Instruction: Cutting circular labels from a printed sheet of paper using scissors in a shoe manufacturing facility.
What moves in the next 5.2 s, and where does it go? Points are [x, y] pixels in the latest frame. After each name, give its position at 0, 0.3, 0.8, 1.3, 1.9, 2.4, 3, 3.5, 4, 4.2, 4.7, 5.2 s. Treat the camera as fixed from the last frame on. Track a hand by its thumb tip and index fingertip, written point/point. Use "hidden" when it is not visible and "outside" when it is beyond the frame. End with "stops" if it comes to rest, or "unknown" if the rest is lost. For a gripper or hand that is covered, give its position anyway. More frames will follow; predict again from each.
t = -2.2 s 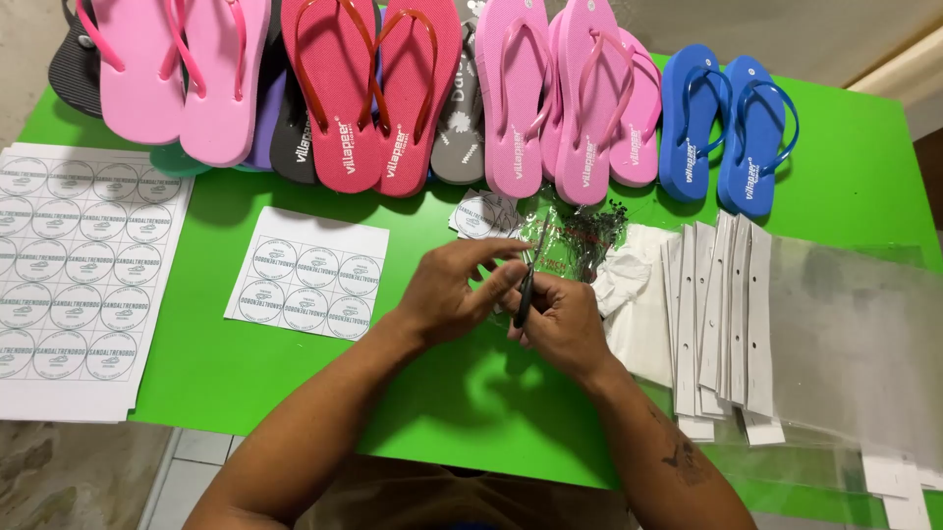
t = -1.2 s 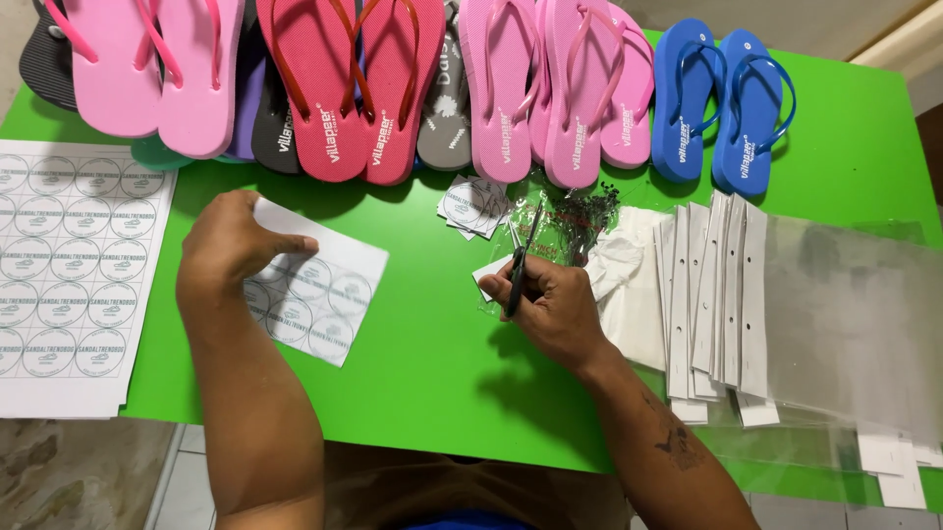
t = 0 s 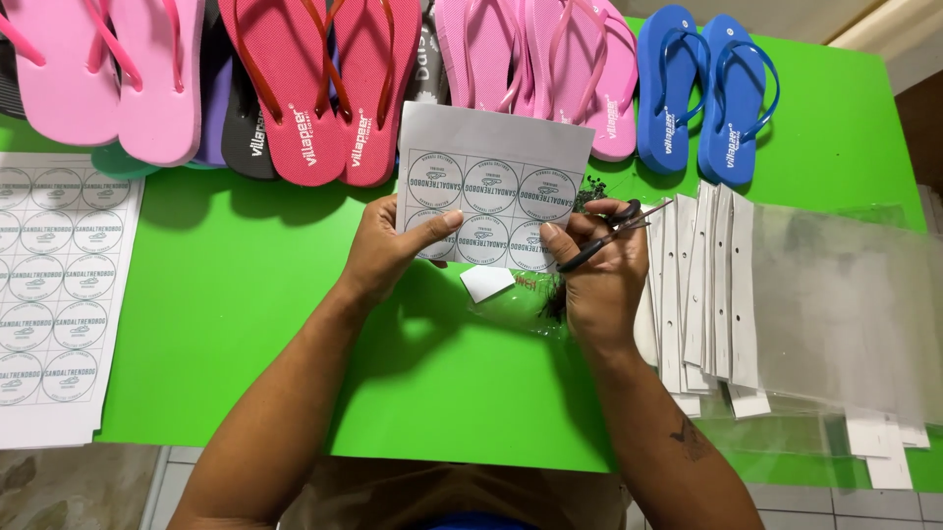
black-handled scissors: [611, 234] [608, 231] [534, 262] [498, 288] [501, 284] [503, 281] [502, 281] stops
paper sheet with six circular labels: [492, 188] [486, 189] [401, 117] [424, 128] [446, 148] [452, 151] [452, 150] stops
left hand: [465, 216]/[453, 217] [465, 219]/[455, 223] [410, 168]/[396, 181] [435, 192]/[422, 199] [448, 209]/[434, 202] stops
right hand: [544, 224]/[587, 208] [543, 222]/[584, 207] [527, 254]/[490, 266] [481, 285]/[487, 329] stops

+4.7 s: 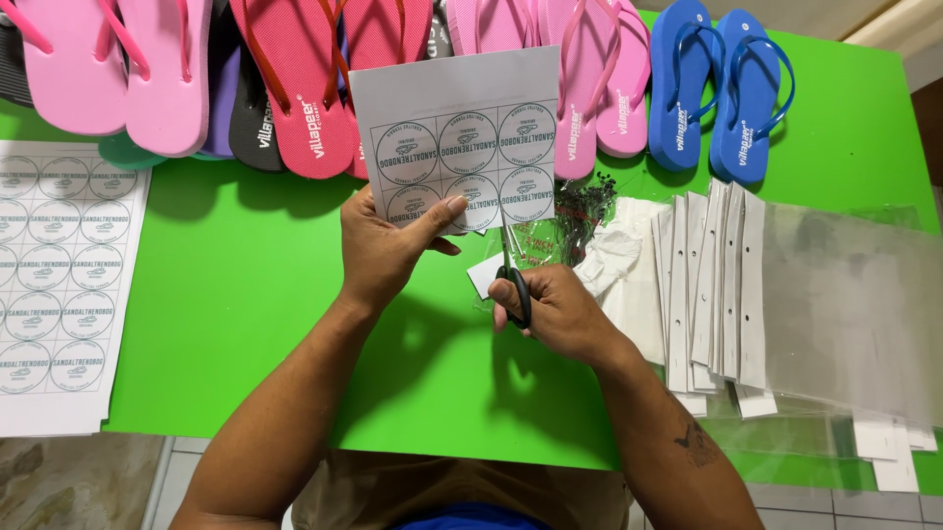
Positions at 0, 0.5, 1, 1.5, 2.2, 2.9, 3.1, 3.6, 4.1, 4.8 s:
paper sheet with six circular labels: [461, 138] [460, 137] [451, 154] [443, 149] [449, 154] stops
left hand: [460, 203]/[444, 193] [460, 201]/[444, 194] [438, 175]/[432, 169] [455, 202]/[437, 176] [454, 201]/[436, 185] [463, 216]/[446, 199] [460, 213]/[444, 196] [461, 213]/[445, 195] [466, 212]/[445, 192] [469, 212]/[447, 191]

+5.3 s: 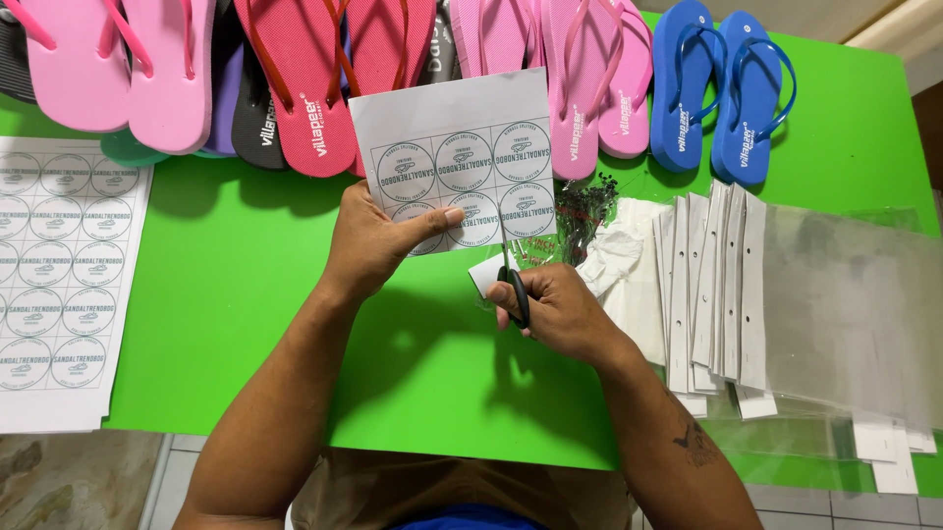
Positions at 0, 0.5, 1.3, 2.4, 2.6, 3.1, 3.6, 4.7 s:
paper sheet with six circular labels: [457, 159] [465, 168] [465, 169] [464, 167] [464, 167] [459, 172] [464, 181] [463, 178]

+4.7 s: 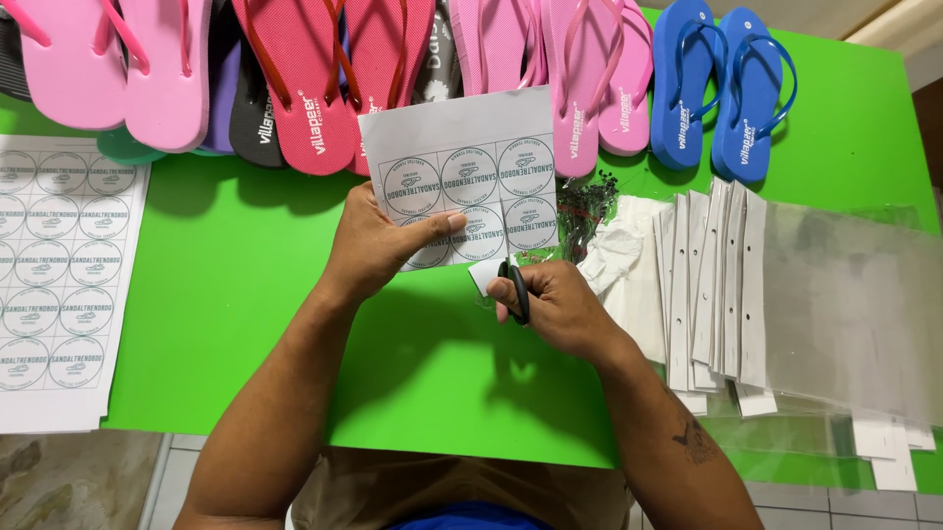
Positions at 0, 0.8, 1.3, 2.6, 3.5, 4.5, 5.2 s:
paper sheet with six circular labels: [463, 177] [469, 184] [469, 182] [470, 183] [472, 188] [472, 187] [478, 195]
left hand: [470, 220]/[453, 204] [472, 226]/[457, 211] [475, 227]/[458, 211] [475, 227]/[458, 211] [477, 231]/[460, 219] [476, 233]/[460, 220] [480, 240]/[463, 224]

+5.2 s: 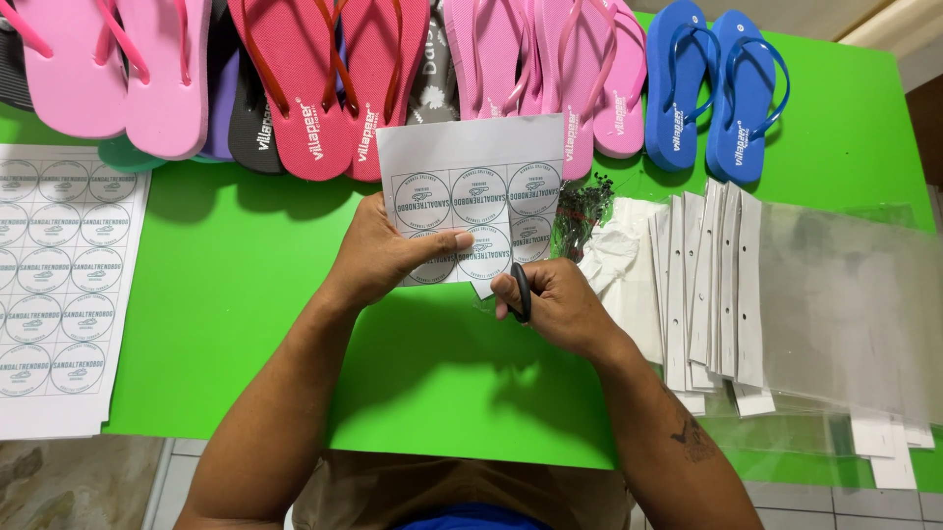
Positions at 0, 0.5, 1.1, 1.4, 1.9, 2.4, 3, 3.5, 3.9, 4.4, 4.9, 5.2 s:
paper sheet with six circular labels: [473, 197] [472, 197] [466, 198] [447, 181] [467, 202] [477, 220] stops
left hand: [475, 242]/[459, 227] [474, 241]/[458, 225] [467, 221]/[450, 205] [451, 198]/[431, 187] [460, 220]/[442, 202] [471, 237]/[458, 226] stops
right hand: [492, 273]/[498, 315] [492, 272]/[498, 315] [488, 278]/[496, 315] [484, 294]/[498, 327] [491, 290]/[510, 326] [496, 280]/[504, 311] [499, 274]/[503, 314] stops

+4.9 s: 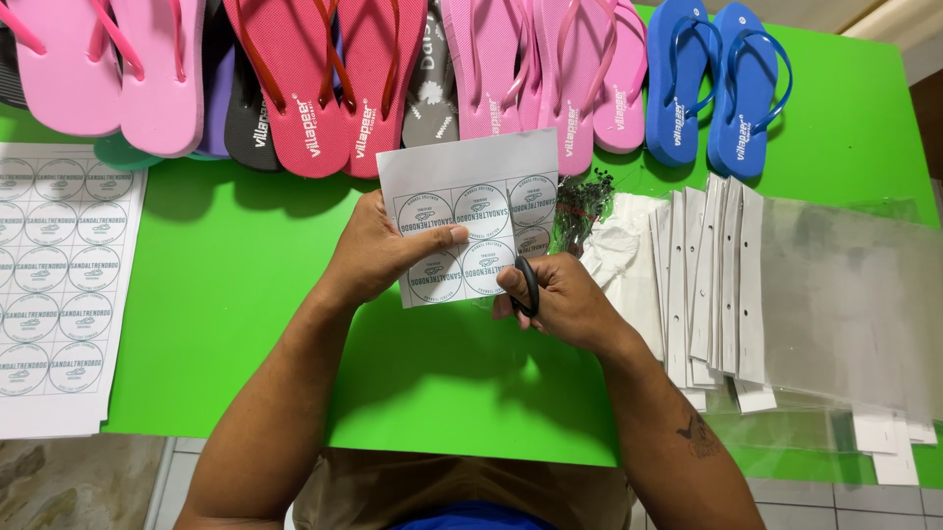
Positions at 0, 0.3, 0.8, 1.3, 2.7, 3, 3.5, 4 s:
paper sheet with six circular labels: [470, 215] [471, 214] [471, 214] [470, 216] [469, 228] [468, 227] [464, 230] [463, 239]
left hand: [469, 235]/[457, 227] [469, 236]/[457, 227] [468, 235]/[456, 225] [462, 218]/[446, 208] [468, 227]/[449, 214] [451, 198]/[440, 210] [458, 202]/[440, 214] [468, 211]/[445, 221]

